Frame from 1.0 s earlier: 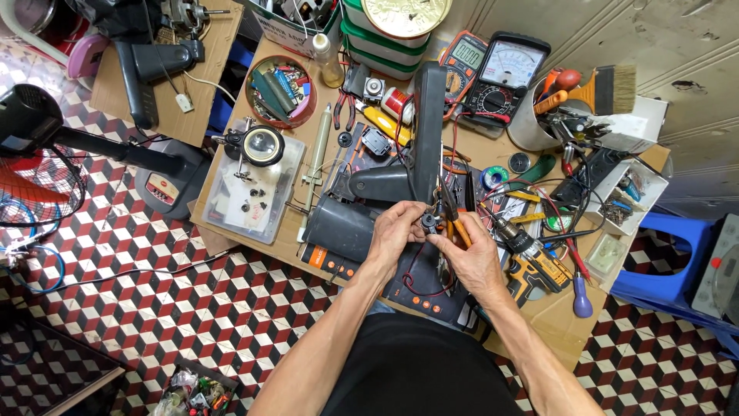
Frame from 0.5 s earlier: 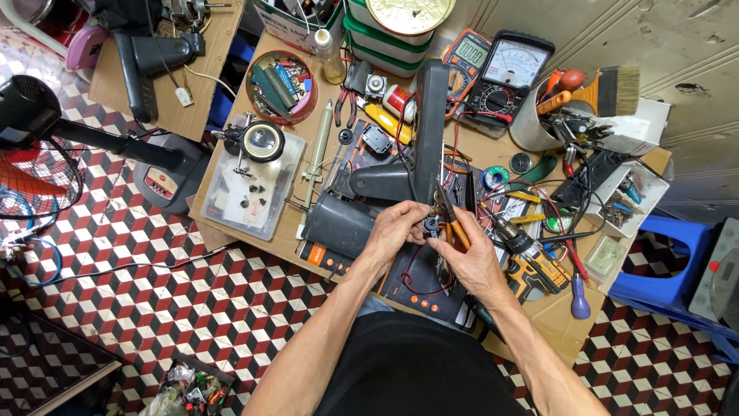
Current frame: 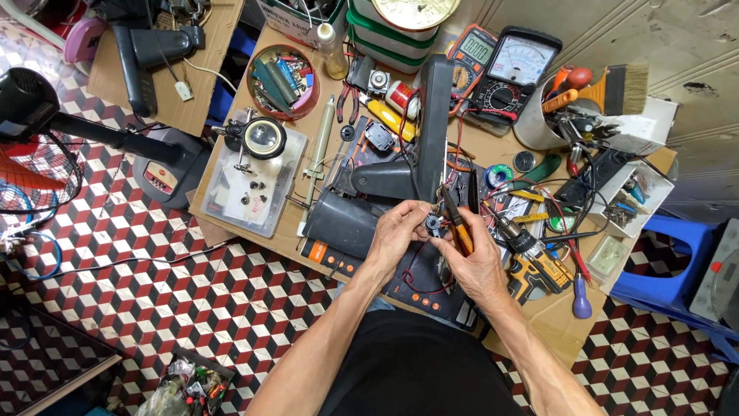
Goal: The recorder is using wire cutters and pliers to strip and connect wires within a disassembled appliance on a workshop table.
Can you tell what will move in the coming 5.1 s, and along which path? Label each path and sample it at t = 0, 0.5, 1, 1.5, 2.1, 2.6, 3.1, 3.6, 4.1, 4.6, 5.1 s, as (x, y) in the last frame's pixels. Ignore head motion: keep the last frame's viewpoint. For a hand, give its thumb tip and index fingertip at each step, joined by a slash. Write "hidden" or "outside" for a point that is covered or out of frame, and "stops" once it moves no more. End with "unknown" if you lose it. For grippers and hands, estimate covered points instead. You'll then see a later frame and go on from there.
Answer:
left hand: (424, 206)/(433, 211) (424, 205)/(432, 212) (425, 210)/(432, 213) (417, 216)/(423, 215) (437, 235)/(428, 208) (438, 236)/(430, 212) (439, 237)/(433, 212) (441, 238)/(438, 214) (444, 239)/(440, 215) (440, 235)/(432, 212) (440, 233)/(433, 209)
right hand: (434, 242)/(452, 211) (434, 242)/(455, 219) (434, 243)/(450, 220) (448, 227)/(444, 230) (447, 227)/(444, 227) (447, 227)/(442, 232) (450, 230)/(446, 227) (449, 234)/(447, 231) (449, 232)/(448, 227) stops

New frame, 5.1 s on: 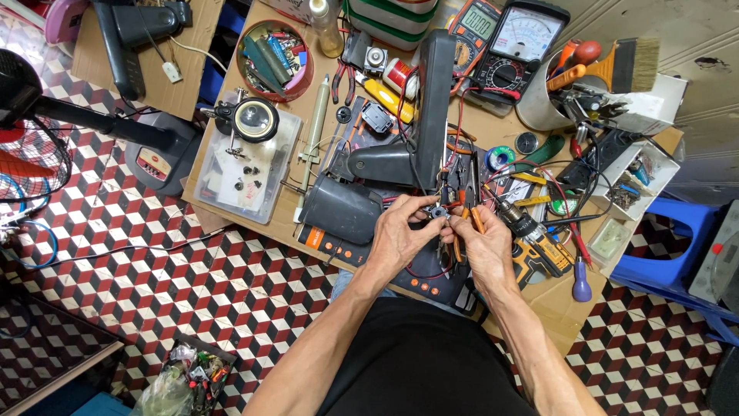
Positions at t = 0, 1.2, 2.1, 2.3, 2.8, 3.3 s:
orange-handled pliers: (469, 208) (474, 209) (456, 235) (444, 249) (423, 263) (423, 263)
small black rotary switch with wires: (438, 213) (439, 215) (422, 208) (426, 208) (426, 225) (448, 197)
left hand: (442, 222)/(435, 197) (442, 225)/(435, 200) (421, 218)/(419, 201) (426, 223)/(423, 199) (424, 236)/(424, 205) (293, 225)/(302, 225)
right hand: (454, 217)/(453, 211) (457, 219)/(457, 213) (450, 241)/(446, 244) (439, 256)/(438, 262) (435, 210)/(430, 208) (457, 191)/(447, 188)

